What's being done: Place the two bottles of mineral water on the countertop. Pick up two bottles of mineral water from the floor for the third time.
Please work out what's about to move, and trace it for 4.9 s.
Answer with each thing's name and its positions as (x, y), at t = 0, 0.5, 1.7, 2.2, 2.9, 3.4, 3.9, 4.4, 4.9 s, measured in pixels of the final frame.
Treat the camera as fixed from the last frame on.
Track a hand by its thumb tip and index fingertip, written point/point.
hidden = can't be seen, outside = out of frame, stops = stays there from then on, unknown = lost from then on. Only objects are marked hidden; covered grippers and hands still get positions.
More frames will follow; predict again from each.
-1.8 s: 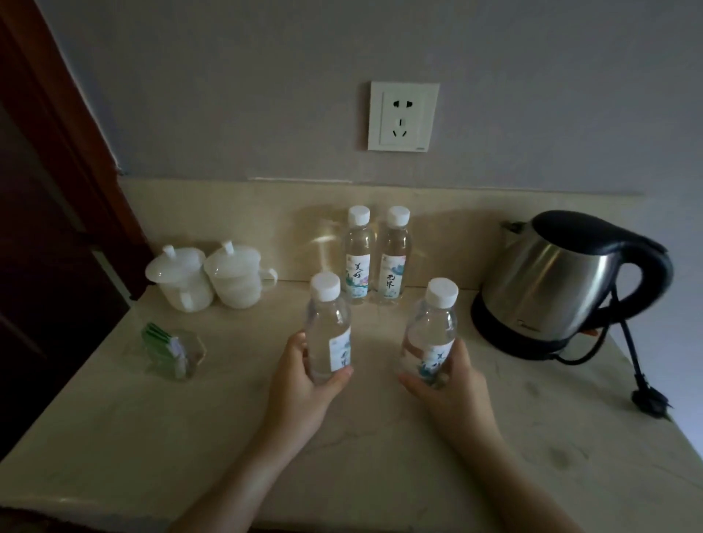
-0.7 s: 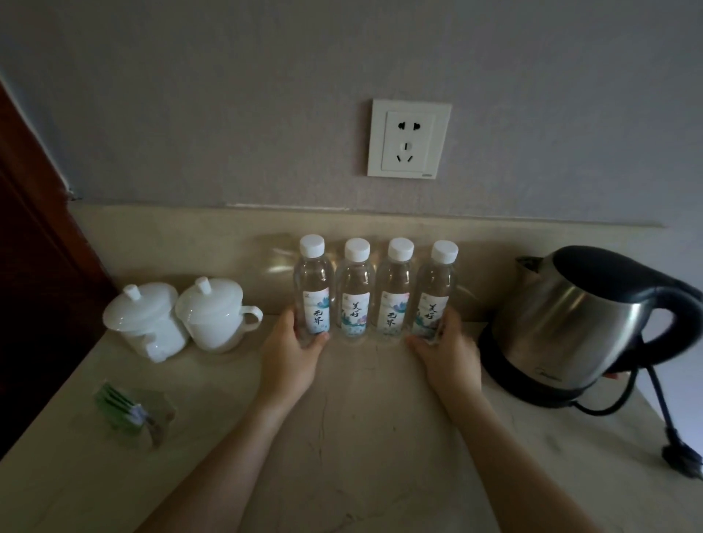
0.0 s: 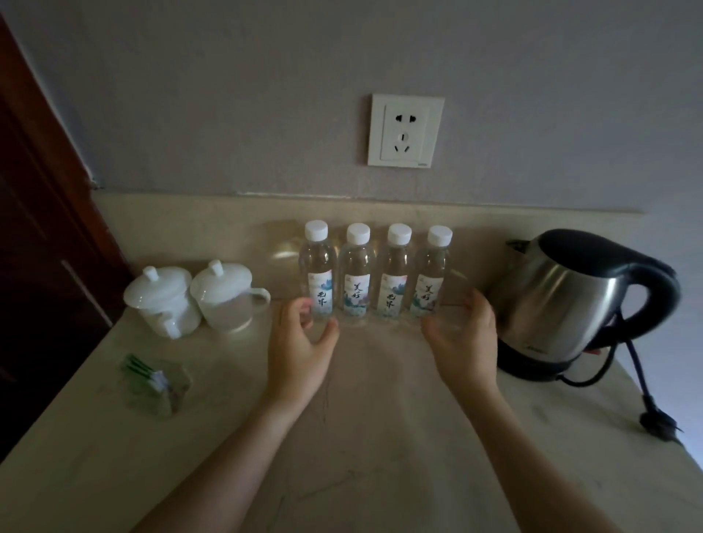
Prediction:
left hand: (334, 322)/(315, 304) outside unknown
right hand: (423, 318)/(469, 292) (126, 395)/(137, 368) unknown

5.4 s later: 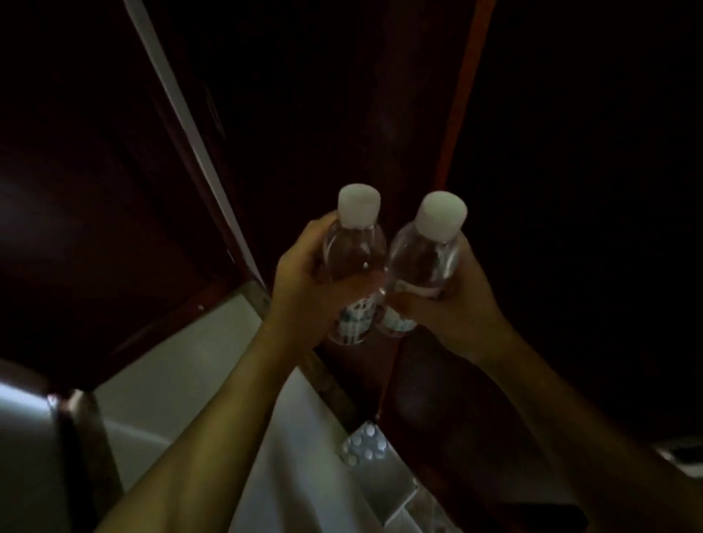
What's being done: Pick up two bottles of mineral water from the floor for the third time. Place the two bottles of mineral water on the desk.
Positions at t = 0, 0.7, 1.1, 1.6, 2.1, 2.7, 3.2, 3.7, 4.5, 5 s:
clear water bottle with white cap: (418, 267) outside hidden hidden hidden hidden hidden hidden hidden hidden
right hand: (390, 297)/(406, 243) (697, 58)/outside unknown

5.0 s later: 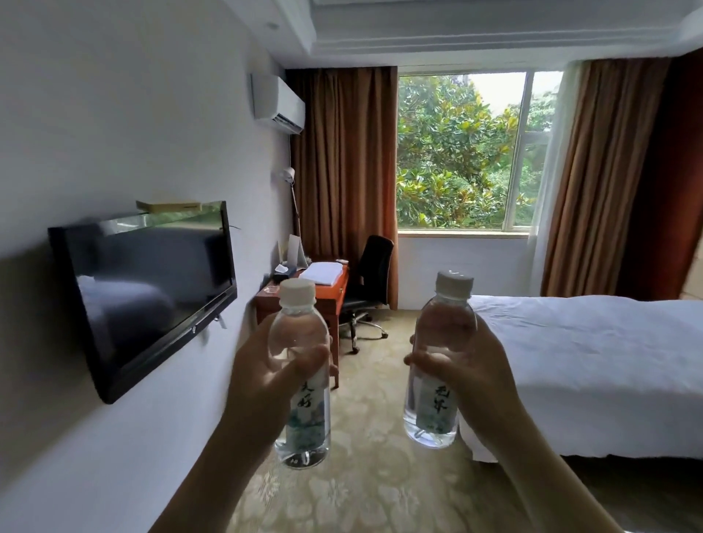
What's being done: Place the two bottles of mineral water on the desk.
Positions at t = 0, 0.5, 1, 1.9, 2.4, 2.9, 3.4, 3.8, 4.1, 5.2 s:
clear water bottle with white cap: (300, 375) (323, 264) (353, 243) (352, 221) (339, 221) (320, 226) (305, 256) (298, 276) (297, 283) (280, 290)
clear water bottle with white cap: (440, 360) (388, 266) (396, 240) (376, 217) (355, 216) (330, 220) (309, 252) (302, 274) (301, 283) (283, 289)
left hand: (324, 353)/(319, 321) (336, 247)/(333, 237) (363, 230)/(358, 227) (357, 211)/(355, 211) (345, 215)/(340, 215) (324, 222)/(317, 223) (308, 255)/(301, 251) (302, 275)/(294, 275) (304, 282)/(294, 282) (287, 288)/(281, 293)
right hand: (408, 358)/(423, 325) (371, 260)/(379, 249) (388, 237)/(391, 230) (369, 214)/(373, 210) (352, 215)/(352, 211) (330, 221)/(326, 219) (311, 252)/(306, 249) (303, 273)/(298, 271) (305, 283)/(298, 280) (289, 288)/(283, 287)

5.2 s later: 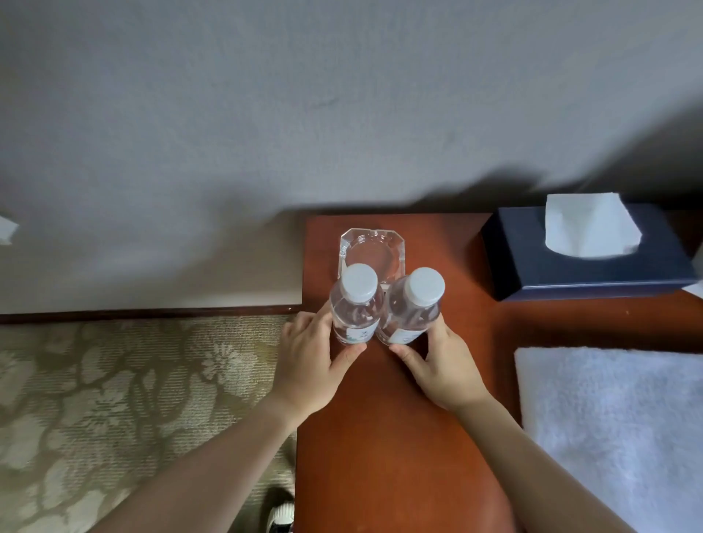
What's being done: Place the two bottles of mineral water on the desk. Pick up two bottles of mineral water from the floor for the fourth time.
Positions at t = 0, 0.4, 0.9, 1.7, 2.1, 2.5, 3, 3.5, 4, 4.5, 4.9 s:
clear water bottle with white cap: (357, 306) (356, 300) outside hidden hidden hidden hidden hidden hidden hidden hidden
clear water bottle with white cap: (410, 308) (408, 298) outside hidden hidden hidden hidden hidden hidden hidden hidden
left hand: (362, 342)/(344, 321) (366, 355)/(342, 307) unknown

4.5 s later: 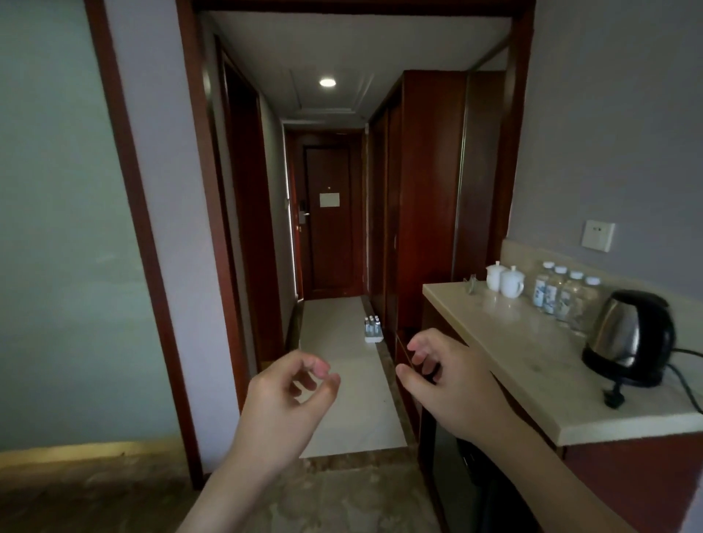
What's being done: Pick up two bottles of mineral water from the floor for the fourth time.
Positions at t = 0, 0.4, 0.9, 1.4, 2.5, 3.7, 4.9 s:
clear water bottle with white cap: hidden hidden hidden hidden hidden (362, 258) (372, 322)
clear water bottle with white cap: hidden hidden hidden hidden hidden (364, 258) (378, 323)
left hand: (334, 379)/(331, 379) (319, 282)/(316, 283) (330, 250)/(328, 249) (332, 232)/(330, 231) (342, 218)/(341, 216) (361, 258)/(361, 257) (373, 322)/(372, 320)
right hand: (395, 371)/(401, 351) (348, 279)/(351, 270) (352, 252)/(356, 248) (348, 232)/(350, 230) (354, 219)/(356, 217) (370, 256)/(372, 255) (373, 322)/(377, 321)

